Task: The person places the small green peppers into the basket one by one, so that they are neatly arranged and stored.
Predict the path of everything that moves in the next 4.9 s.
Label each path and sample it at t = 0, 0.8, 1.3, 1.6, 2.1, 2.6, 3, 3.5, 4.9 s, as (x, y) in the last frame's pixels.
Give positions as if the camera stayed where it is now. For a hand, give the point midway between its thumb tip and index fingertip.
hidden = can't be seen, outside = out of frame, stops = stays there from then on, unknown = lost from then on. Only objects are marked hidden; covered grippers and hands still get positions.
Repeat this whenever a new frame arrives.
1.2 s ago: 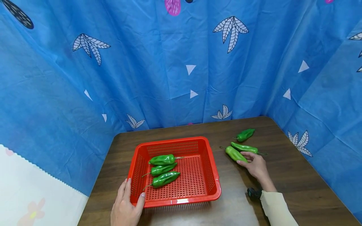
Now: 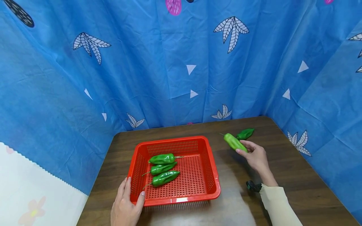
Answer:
plump light green pepper: (235, 143) (225, 134) (217, 132) (214, 131) (201, 129) (190, 133) (179, 137) (169, 141) (163, 151)
right hand: (240, 146) (228, 137) (221, 136) (217, 135) (205, 132) (194, 135) (182, 140) (171, 143) (165, 154)

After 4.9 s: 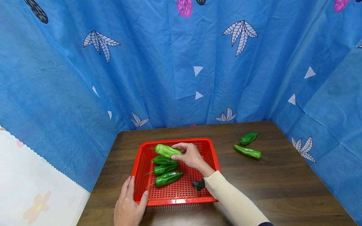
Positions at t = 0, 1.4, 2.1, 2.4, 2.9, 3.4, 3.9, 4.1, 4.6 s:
plump light green pepper: (169, 151) (166, 165) (166, 169) stops
right hand: (170, 154) (166, 167) (167, 171) (167, 171) (167, 169) (166, 161) (167, 151) (171, 143) (189, 124)

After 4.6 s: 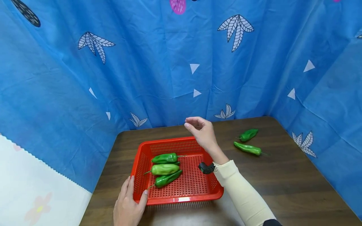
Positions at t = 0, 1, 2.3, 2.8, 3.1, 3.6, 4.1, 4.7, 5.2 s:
right hand: (185, 123) (237, 116) (255, 141) (254, 145) (252, 146) (251, 149) (250, 151) stops

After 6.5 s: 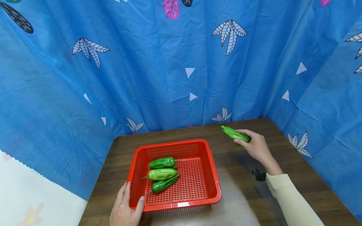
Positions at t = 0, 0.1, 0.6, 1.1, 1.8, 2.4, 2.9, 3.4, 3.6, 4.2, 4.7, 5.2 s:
long slender green pepper: (235, 134) (233, 134) (223, 130) (212, 129) (195, 129) (178, 132) (169, 138) (164, 146) (162, 151) (161, 159) (160, 163) (161, 165)
right hand: (236, 136) (234, 135) (225, 132) (212, 131) (195, 131) (178, 134) (169, 141) (163, 149) (161, 153) (160, 162) (160, 165) (161, 168)

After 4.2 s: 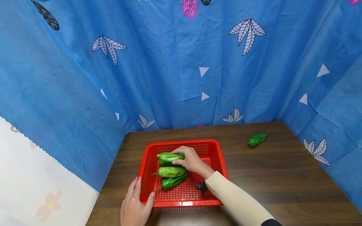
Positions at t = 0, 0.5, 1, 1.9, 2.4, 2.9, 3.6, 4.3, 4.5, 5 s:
long slender green pepper: (171, 157) (170, 161) (171, 162) (171, 173) (176, 173) stops
right hand: (170, 160) (170, 162) (171, 165) (171, 176) (170, 171) (170, 164) (176, 153) (213, 124) (228, 120) (255, 124)

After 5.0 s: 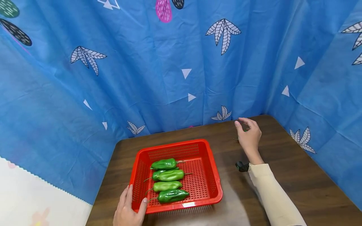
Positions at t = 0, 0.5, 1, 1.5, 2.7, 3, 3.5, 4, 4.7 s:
small dark green pepper: (245, 135) (245, 135) (245, 135) (245, 133) (240, 129) (237, 130) (228, 130) (219, 124) (197, 126)
right hand: (239, 120) (241, 131) (238, 135) (235, 136) (242, 134) (243, 134) (239, 133) (232, 128) (213, 129)

